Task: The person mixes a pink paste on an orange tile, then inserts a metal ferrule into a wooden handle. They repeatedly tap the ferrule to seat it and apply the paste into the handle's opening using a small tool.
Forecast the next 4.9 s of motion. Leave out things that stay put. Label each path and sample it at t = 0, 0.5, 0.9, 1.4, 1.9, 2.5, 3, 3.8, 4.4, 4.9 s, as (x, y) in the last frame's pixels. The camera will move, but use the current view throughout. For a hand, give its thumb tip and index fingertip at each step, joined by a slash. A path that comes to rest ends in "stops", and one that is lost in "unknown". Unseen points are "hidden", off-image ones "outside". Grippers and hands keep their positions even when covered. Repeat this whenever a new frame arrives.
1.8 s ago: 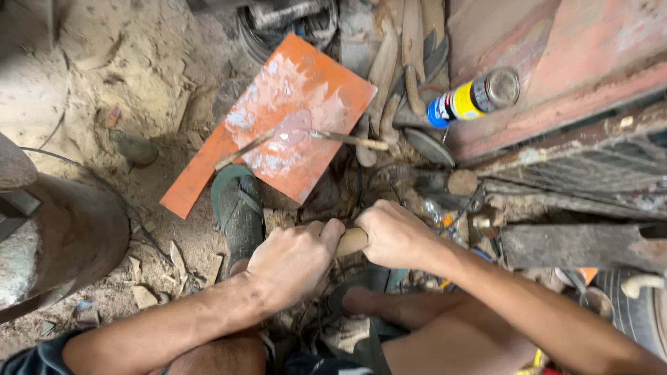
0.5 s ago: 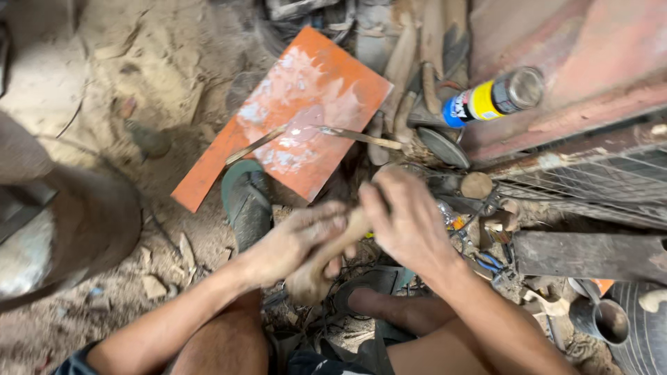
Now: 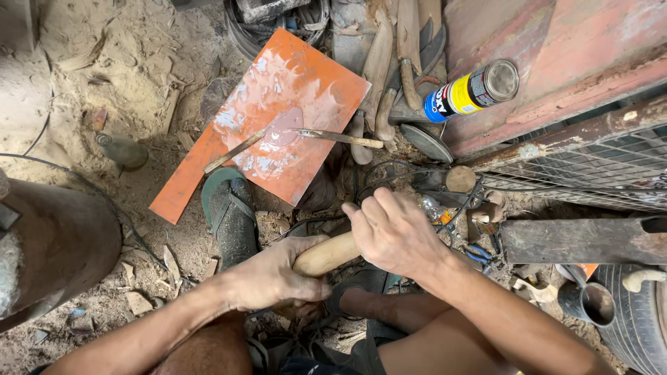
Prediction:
wooden handle with metal ferrule: (325, 255) (325, 262) (327, 271) (330, 262) (309, 207) (320, 210) (315, 213) (425, 185) (400, 191) (407, 191)
left hand: (326, 296)/(339, 265) (325, 303)/(342, 273) (323, 297)/(332, 268) (317, 282)/(322, 251) (311, 227)/(311, 191) (314, 236)/(323, 195) (306, 229)/(318, 194) (306, 235)/(313, 223) (293, 230)/(301, 227) (304, 230)/(310, 223)
right hand: (350, 217)/(371, 223) (349, 226)/(382, 231) (372, 262)/(371, 248) (366, 249)/(364, 246) (303, 276)/(316, 216) (309, 254)/(325, 203) (326, 245)/(341, 202) (442, 190)/(472, 177) (398, 192)/(414, 177) (424, 191)/(447, 182)

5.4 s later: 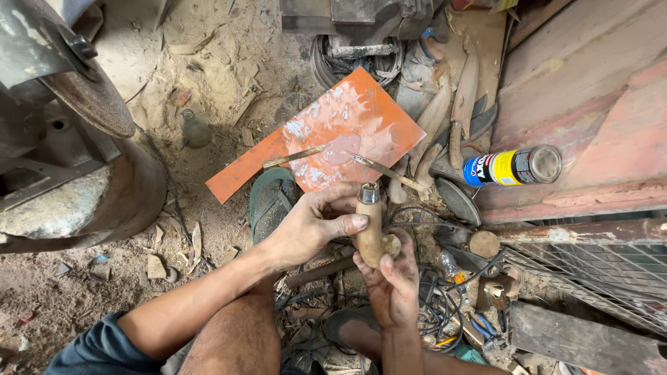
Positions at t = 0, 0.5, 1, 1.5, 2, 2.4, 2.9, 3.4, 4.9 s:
wooden handle with metal ferrule: (370, 229) (366, 238) (354, 221) (357, 218) (374, 256) (363, 266) (358, 279) (378, 261) (358, 255)
left hand: (361, 220)/(373, 193) (362, 233)/(373, 210) (355, 230)/(358, 203) (357, 238)/(361, 207) (368, 271)/(374, 246) (343, 269)/(350, 254) (334, 282)/(348, 262) (356, 259)/(362, 246) (350, 266)/(356, 247)
right hand: (389, 258)/(394, 230) (382, 273)/(351, 252) (349, 273)/(332, 243) (341, 279)/(334, 259) (398, 258)/(398, 237) (381, 278)/(383, 258) (379, 283)/(383, 270) (394, 264)/(396, 244) (393, 296)/(401, 242)

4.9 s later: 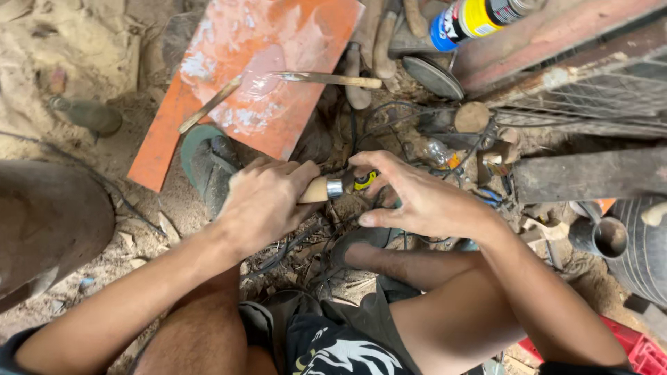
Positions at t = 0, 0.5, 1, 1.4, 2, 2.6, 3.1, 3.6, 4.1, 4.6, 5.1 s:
wooden handle with metal ferrule: (313, 191) (285, 167) (329, 211) (346, 196) (353, 193) (348, 172) (353, 188) (351, 206) (356, 203) (356, 216) (352, 223)
left hand: (308, 205)/(307, 183) (330, 198)/(322, 186) (313, 209)/(325, 200) (339, 221)/(343, 201) (371, 237)/(375, 195) (382, 221)/(352, 206) (387, 236)/(379, 206) (392, 237)/(387, 225) (391, 248)/(389, 230) (376, 265)/(385, 235) (368, 270)/(380, 238)
right hand: (359, 225)/(353, 159) (350, 229)/(357, 224) (358, 216)/(359, 210) (369, 203)/(374, 173) (380, 178)/(390, 149) (394, 165)/(398, 146) (392, 163)/(396, 146) (393, 167)/(394, 149) (394, 169)/(392, 150) (396, 168)/(394, 151) (393, 172)/(391, 157)

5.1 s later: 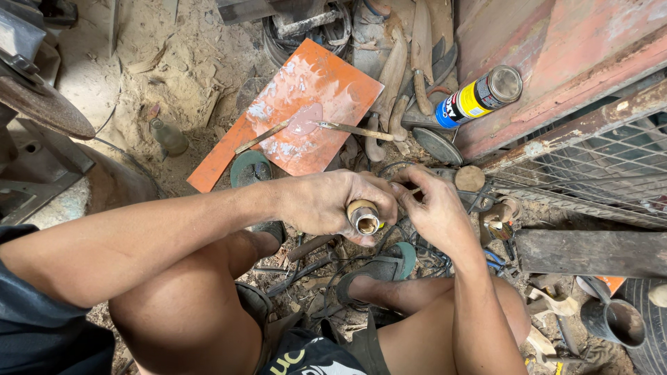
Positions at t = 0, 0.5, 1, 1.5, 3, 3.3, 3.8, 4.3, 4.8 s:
wooden handle with metal ferrule: (362, 214) (356, 217) (369, 149) (384, 163) (409, 207) (433, 196) (425, 186) (420, 152) (400, 162)
left hand: (370, 252)/(382, 228) (364, 256)/(366, 233) (394, 175)/(390, 144) (394, 187)/(397, 147) (375, 131)/(373, 100) (355, 139)/(353, 114) (367, 141)/(365, 127) (411, 146)/(421, 112) (392, 151)/(413, 124)
right hand: (396, 189)/(396, 181) (397, 193)/(395, 182) (372, 218)/(386, 154) (357, 218)/(365, 182) (403, 203)/(413, 196) (424, 195)/(432, 193) (429, 184)/(431, 180) (401, 193)/(435, 155) (361, 199)/(413, 179)

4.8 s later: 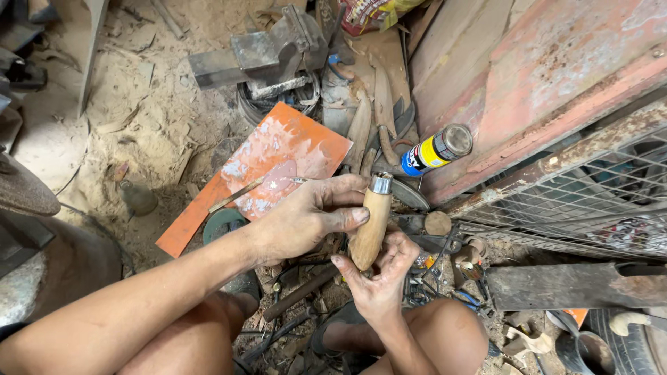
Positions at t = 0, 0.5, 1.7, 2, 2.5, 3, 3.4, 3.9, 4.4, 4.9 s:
wooden handle with metal ferrule: (371, 224) (375, 228) (253, 220) (255, 230) (243, 236) (237, 233) (230, 206) (239, 195) (243, 207) (257, 203)
small wooden-handled spatula: (298, 180) (298, 180) (313, 186) (312, 188) (316, 188) (301, 202) (314, 185) (320, 188) (319, 178) (330, 163)
left hand: (363, 218)/(380, 191) (362, 245)/(386, 208) (266, 224)/(264, 210) (268, 235)/(267, 220) (256, 239)/(256, 230) (251, 239)/(250, 225) (242, 216)/(241, 199) (253, 200)/(248, 186) (258, 214)/(251, 198) (273, 208)/(269, 194)
right hand: (337, 259)/(384, 238) (347, 245)/(392, 211) (332, 207)/(334, 189) (329, 201)/(329, 185) (338, 199)/(333, 193) (314, 217)/(315, 208) (328, 199)/(326, 195) (331, 195)/(327, 195) (334, 192)/(333, 184) (339, 179)/(339, 170)

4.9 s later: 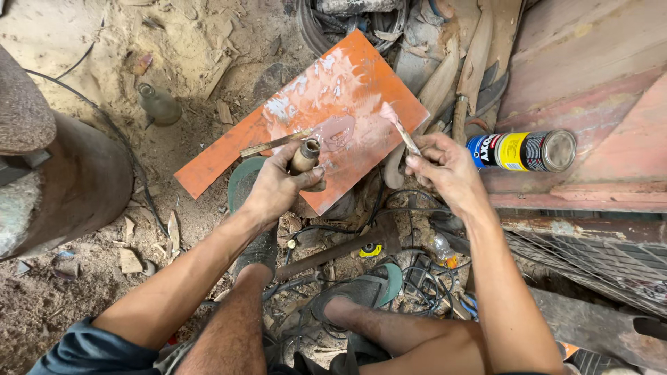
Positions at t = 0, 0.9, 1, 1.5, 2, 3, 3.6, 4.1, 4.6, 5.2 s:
wooden handle with metal ferrule: (303, 160) (401, 204) (408, 215) (397, 204) (391, 206) (392, 209) (389, 207) (388, 210) stops
small wooden-handled spatula: (407, 140) (520, 219) (524, 227) (515, 239) (506, 228) (508, 232) (495, 236) (484, 226) stops
left hand: (321, 172)/(319, 152) (413, 250)/(440, 202) (421, 262)/(440, 224) (410, 248)/(431, 198) (405, 248)/(431, 200) (405, 250)/(430, 207) (398, 248)/(426, 194) (399, 252)/(416, 209) (399, 252)/(416, 215) (403, 252)/(419, 217)
right hand: (410, 161)/(412, 149) (538, 280)/(539, 230) (539, 291)/(541, 241) (531, 296)/(532, 247) (525, 285)/(523, 239) (525, 289)/(526, 240) (523, 291)/(515, 246) (520, 285)/(514, 239) (519, 282)/(515, 235) (525, 281)/(516, 239)

